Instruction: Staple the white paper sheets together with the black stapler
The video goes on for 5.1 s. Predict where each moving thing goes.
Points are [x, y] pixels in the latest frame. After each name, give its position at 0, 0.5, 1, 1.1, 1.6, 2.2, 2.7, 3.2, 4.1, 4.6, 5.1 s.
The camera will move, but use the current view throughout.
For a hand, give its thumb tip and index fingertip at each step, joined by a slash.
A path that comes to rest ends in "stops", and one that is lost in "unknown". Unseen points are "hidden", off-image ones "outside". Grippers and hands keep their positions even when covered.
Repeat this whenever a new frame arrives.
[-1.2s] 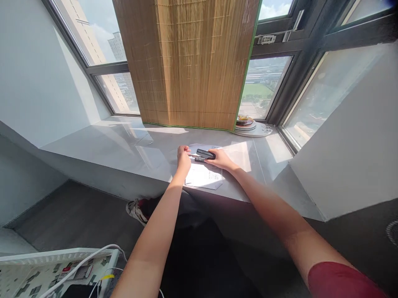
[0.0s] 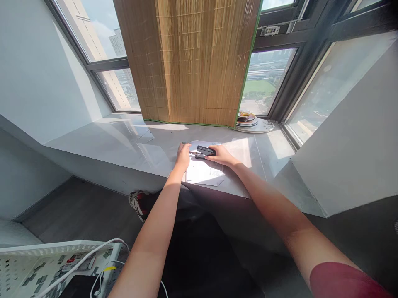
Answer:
left hand: [189, 147]/[193, 147] [190, 147]/[192, 142] [191, 154]/[194, 147] stops

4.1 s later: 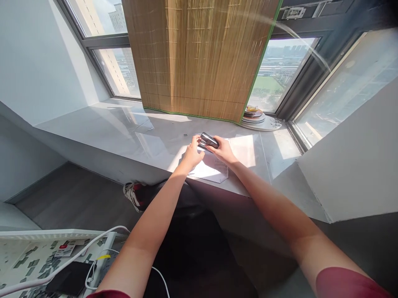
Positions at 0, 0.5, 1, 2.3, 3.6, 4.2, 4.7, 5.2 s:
black stapler: [208, 142] [208, 151] [208, 151] [208, 151] [208, 151] [208, 151] [208, 151] hidden
white paper sheets: [208, 165] [208, 165] [208, 165] [208, 165] [177, 154] [218, 161] [220, 159] [220, 159]
left hand: [201, 151]/[203, 136] [192, 152]/[196, 149] [187, 150]/[193, 149] [192, 150]/[198, 149] [200, 151]/[204, 154] [194, 147]/[199, 149] [203, 155]/[205, 151] [202, 154]/[205, 151]

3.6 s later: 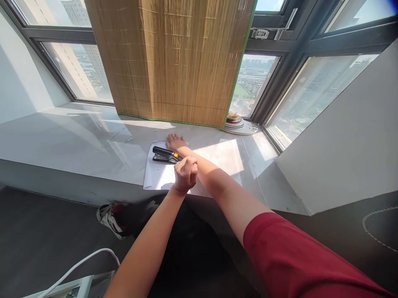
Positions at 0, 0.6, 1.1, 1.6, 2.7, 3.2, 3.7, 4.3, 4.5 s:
black stapler: [166, 156] [166, 156] [166, 156] hidden [203, 158] [205, 157] [210, 143] [220, 140] [212, 153]
white paper sheets: [165, 166] [208, 169] stops
left hand: [193, 164]/[197, 166] [185, 158]/[191, 160] [194, 165]/[195, 160] [192, 164]/[195, 159] [190, 165]/[194, 159] [189, 166]/[193, 158] [196, 127]/[204, 132] [197, 135]/[199, 128] [201, 133]/[203, 128]
right hand: [167, 143]/[169, 142] [202, 147]/[202, 141] [214, 140]/[213, 143] unknown

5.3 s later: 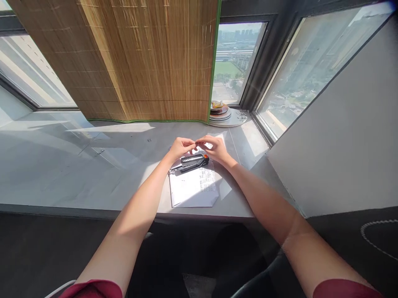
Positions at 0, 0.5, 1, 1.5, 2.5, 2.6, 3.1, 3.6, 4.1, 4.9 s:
black stapler: [193, 162] [193, 162] [193, 162] [195, 156] [199, 149] stops
left hand: [199, 145]/[196, 148] [160, 145]/[160, 142] [157, 143]/[156, 137] [158, 142]/[160, 133] [183, 151]/[183, 150] [183, 152]/[183, 149] [182, 151]/[184, 147] stops
right hand: [200, 144]/[196, 144] [223, 138]/[223, 139] [211, 136]/[208, 139] [195, 159]/[201, 158] [199, 152]/[206, 152] stops

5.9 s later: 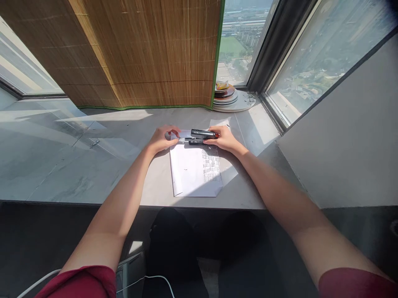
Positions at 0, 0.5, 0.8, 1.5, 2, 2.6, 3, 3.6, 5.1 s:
black stapler: [202, 137] [201, 138] [199, 139] [197, 139] [199, 148] [214, 185] [215, 196] [234, 214] [215, 219]
left hand: [178, 141]/[180, 134] [184, 141]/[185, 136] [187, 142]/[185, 138] [189, 142]/[186, 137] [188, 142]/[189, 143] [204, 164]/[209, 157] [214, 168]/[220, 164] [224, 182]/[222, 164] [222, 181]/[212, 158]
right hand: [204, 141]/[211, 139] [202, 143]/[211, 141] [199, 144]/[212, 141] [199, 143]/[207, 141] [214, 144]/[222, 142] [241, 173]/[238, 160] [236, 178]/[231, 165] [234, 179]/[226, 165] [220, 173]/[210, 165]

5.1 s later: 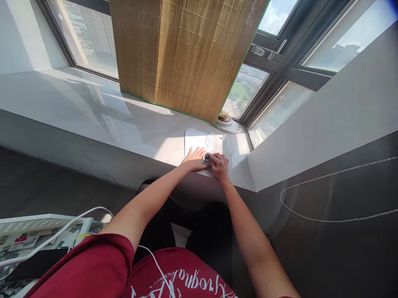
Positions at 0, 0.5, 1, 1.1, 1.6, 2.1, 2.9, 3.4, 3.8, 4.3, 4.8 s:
black stapler: [210, 159] [209, 160] [227, 159] [227, 152] [209, 144] [185, 140] [185, 140] [185, 140] [185, 140] [185, 140] [205, 150]
white paper sheets: [199, 149] [199, 149] [199, 149] [200, 149] [205, 151] [211, 157] [183, 148] [177, 148] [196, 156] [200, 155] [201, 155]
left hand: [211, 164]/[208, 151] [209, 163]/[206, 152] [208, 161]/[208, 149] [200, 151]/[201, 146] [160, 142]/[157, 135] [160, 142]/[158, 136] [160, 142]/[158, 137] [160, 141]/[158, 137] [157, 142]/[158, 139] [191, 157]/[196, 151] [192, 159]/[195, 150]
right hand: [211, 159]/[206, 153] [211, 161]/[203, 156] [224, 162]/[226, 160] [221, 155]/[223, 155] [204, 151]/[205, 149] [222, 142]/[221, 139] [186, 132]/[186, 132] [182, 133]/[179, 132] [201, 143]/[197, 144] [203, 139]/[202, 141] [200, 157]/[203, 154]

